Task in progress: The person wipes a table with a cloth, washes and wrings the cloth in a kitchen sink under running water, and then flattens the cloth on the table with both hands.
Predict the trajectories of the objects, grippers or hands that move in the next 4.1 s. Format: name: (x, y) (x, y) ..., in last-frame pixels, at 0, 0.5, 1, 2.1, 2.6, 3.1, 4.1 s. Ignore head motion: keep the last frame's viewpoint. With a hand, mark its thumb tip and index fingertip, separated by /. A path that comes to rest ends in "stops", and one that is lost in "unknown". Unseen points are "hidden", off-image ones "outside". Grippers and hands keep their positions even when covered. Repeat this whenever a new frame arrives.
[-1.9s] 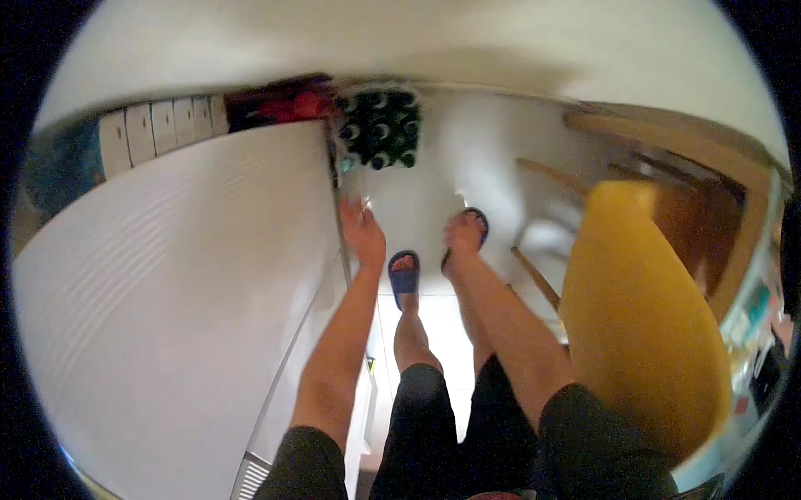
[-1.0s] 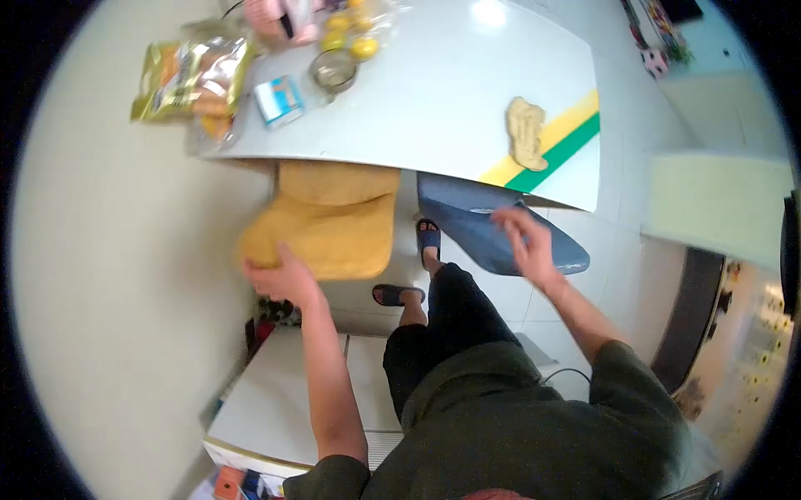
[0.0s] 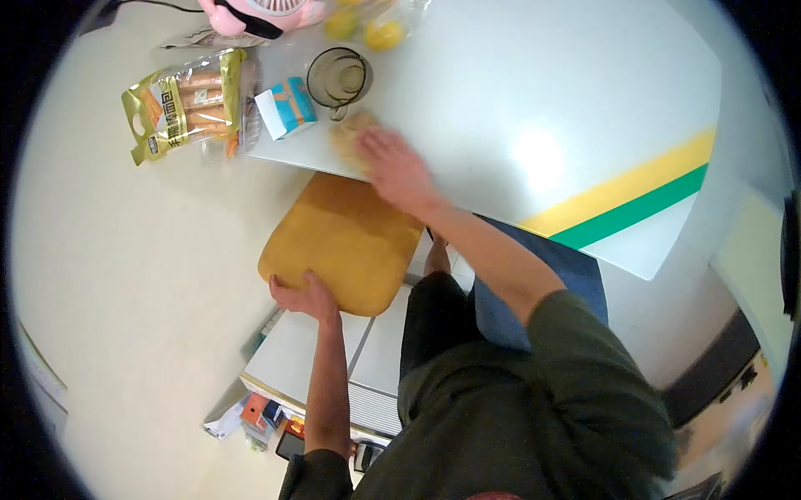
yellow cleaning cloth: (355, 139) (401, 134) (583, 180) (722, 140) (654, 30) outside (699, 191)
left hand: (306, 274)/(273, 277) (305, 271)/(272, 276) (306, 272)/(274, 276) (488, 153)/(478, 142) (483, 154)/(476, 141) (485, 156)/(472, 141) (489, 150)/(475, 140)
right hand: (371, 170)/(364, 139) (395, 171)/(409, 134) (565, 205)/(584, 180) (687, 124)/(706, 130) (648, 61)/(651, 45) outside (668, 206)/(683, 194)

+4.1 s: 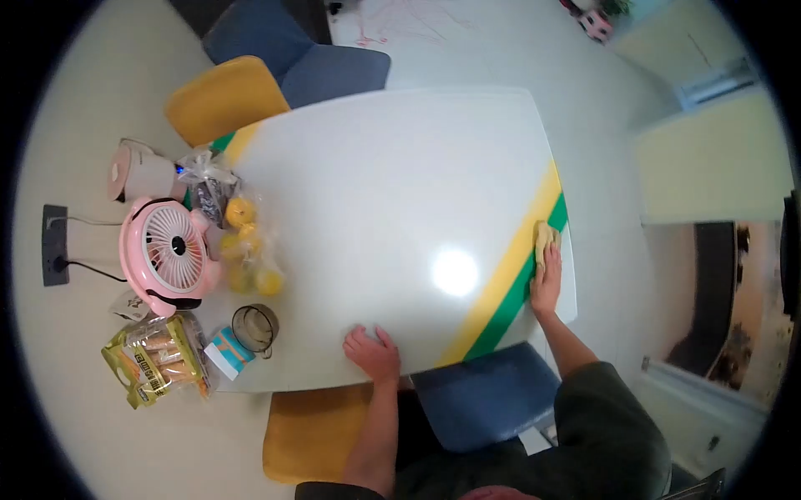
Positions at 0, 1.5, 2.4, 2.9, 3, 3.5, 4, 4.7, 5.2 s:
yellow cleaning cloth: (544, 242) (616, 405) (631, 402) (676, 369) (688, 363) (685, 350) (696, 349) (733, 356) (726, 367)
white sheer door curtain: hidden hidden (766, 199) (766, 199) (781, 303) (764, 343) (765, 343) hidden hidden
left hand: (376, 331)/(363, 330) (627, 307)/(627, 294) (720, 271)/(723, 265) (765, 326)/(765, 324) (766, 330)/(765, 328) (762, 321)/(762, 324) (764, 324)/(765, 326) (742, 346)/(740, 347) (729, 366)/(727, 366)
right hand: (537, 265)/(543, 245) (624, 403)/(621, 399) (634, 396)/(631, 396) (677, 375)/(676, 371) (689, 370)/(689, 366) (686, 356)/(683, 352) (696, 353)/(694, 351) (734, 359)/(732, 359) (724, 371)/(723, 371)

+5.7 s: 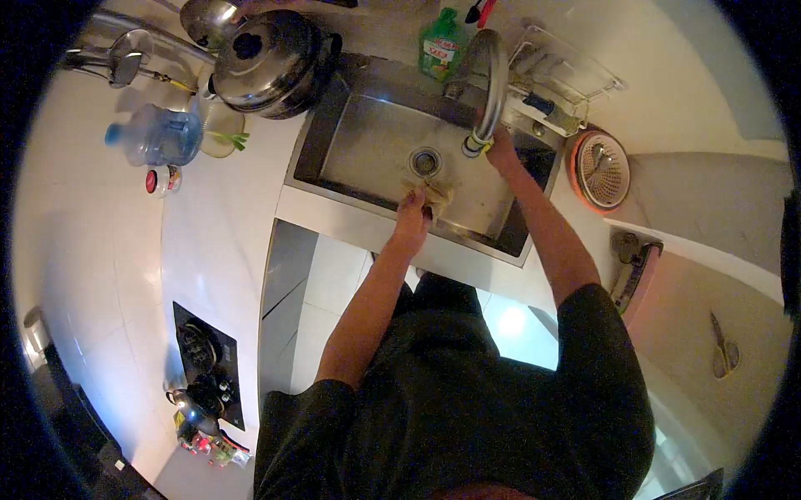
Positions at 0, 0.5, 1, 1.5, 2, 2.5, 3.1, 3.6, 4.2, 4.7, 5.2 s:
yellow cleaning cloth: (432, 197) (447, 183) (460, 171) (462, 157) (463, 181) (468, 186) (465, 180) (463, 178) (470, 189) (478, 189) (470, 183)
metal gooseneck faucet with lever: (491, 69) (496, 76) (487, 42) stops
left hand: (427, 194)/(432, 191) (432, 178)/(442, 176) (456, 163)/(461, 162) (459, 163)/(458, 160) (456, 148)/(466, 157) (467, 161)/(473, 166) (449, 163)/(459, 169) (460, 163)/(463, 168) (474, 182)/(466, 177) (477, 178)/(476, 177) (471, 179)/(474, 177)
right hand: (478, 130)/(477, 113) (459, 97)/(452, 95) (496, 134)/(487, 132) (465, 175)/(470, 160) (466, 171)/(471, 160) (463, 178)/(470, 170) (485, 163)/(483, 162) (468, 166)/(469, 165) (473, 166)/(474, 163) (480, 174)/(481, 170) (474, 167)/(476, 165)

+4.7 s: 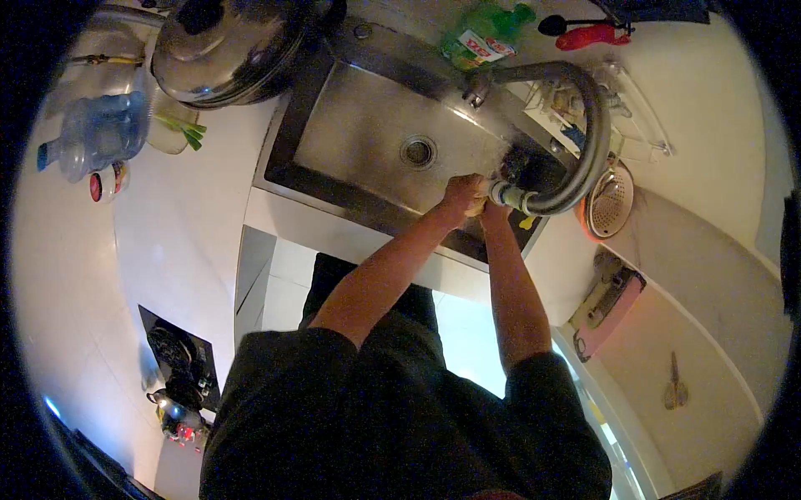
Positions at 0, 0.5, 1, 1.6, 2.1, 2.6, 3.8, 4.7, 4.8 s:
yellow cleaning cloth: (478, 197) (471, 192) (470, 192) (475, 181) (477, 188) (470, 202) (475, 185) (476, 193) (478, 191)
left hand: (479, 185)/(477, 183) (474, 186)/(475, 182) (458, 165)/(466, 175) (455, 149)/(479, 166) (466, 164)/(468, 170) (466, 166)/(470, 173) (470, 172)/(481, 174) (464, 161)/(484, 171) (465, 162)/(484, 171)
right hand: (483, 181)/(484, 175) (481, 178)/(483, 174) (485, 179)/(491, 172) (504, 189)/(502, 182) (489, 187)/(489, 181) (479, 183)/(489, 175) (479, 184)/(482, 173) (481, 114)/(474, 104) (482, 114)/(473, 105)

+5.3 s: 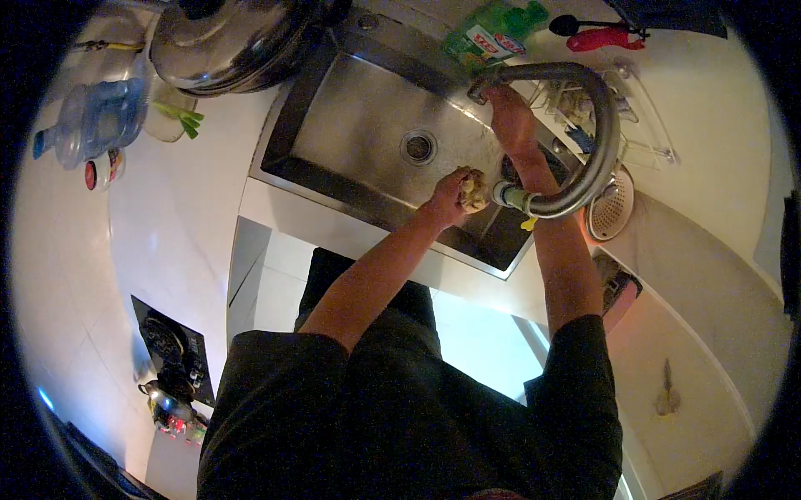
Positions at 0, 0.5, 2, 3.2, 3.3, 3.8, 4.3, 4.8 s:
yellow cleaning cloth: (473, 190) (462, 198) hidden (449, 315) (471, 379) (455, 449) (472, 454) (488, 460)
metal gooseneck faucet with lever: (583, 77) (570, 92) (570, 92) (570, 92) (570, 92) hidden hidden hidden
left hand: (480, 181)/(482, 178) (463, 176)/(457, 182) (415, 149)/(418, 165) (457, 309)/(462, 301) (481, 378)/(482, 371) (473, 454)/(469, 449) (477, 451)/(481, 447) (491, 465)/(491, 462)
right hand: (498, 105)/(487, 88) (476, 167)/(449, 165) (416, 153)/(406, 157) (448, 391)/(441, 377) (447, 412)/(445, 398) (446, 449)/(447, 446) (472, 457)/(471, 454) (485, 464)/(482, 455)

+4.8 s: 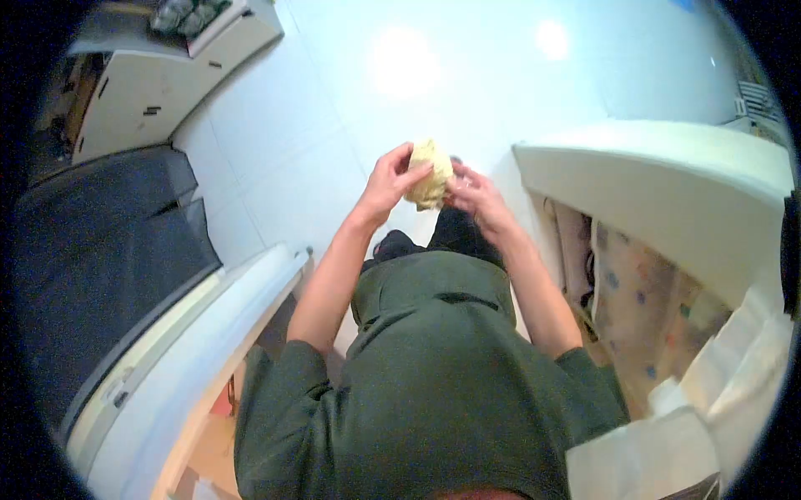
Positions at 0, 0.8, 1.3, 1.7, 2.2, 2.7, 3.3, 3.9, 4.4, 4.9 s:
yellow cleaning cloth: (429, 174) outside outside hidden hidden hidden hidden hidden hidden outside
left hand: (435, 152)/(435, 144) outside outside unknown
right hand: (451, 167)/(449, 156) outside unknown

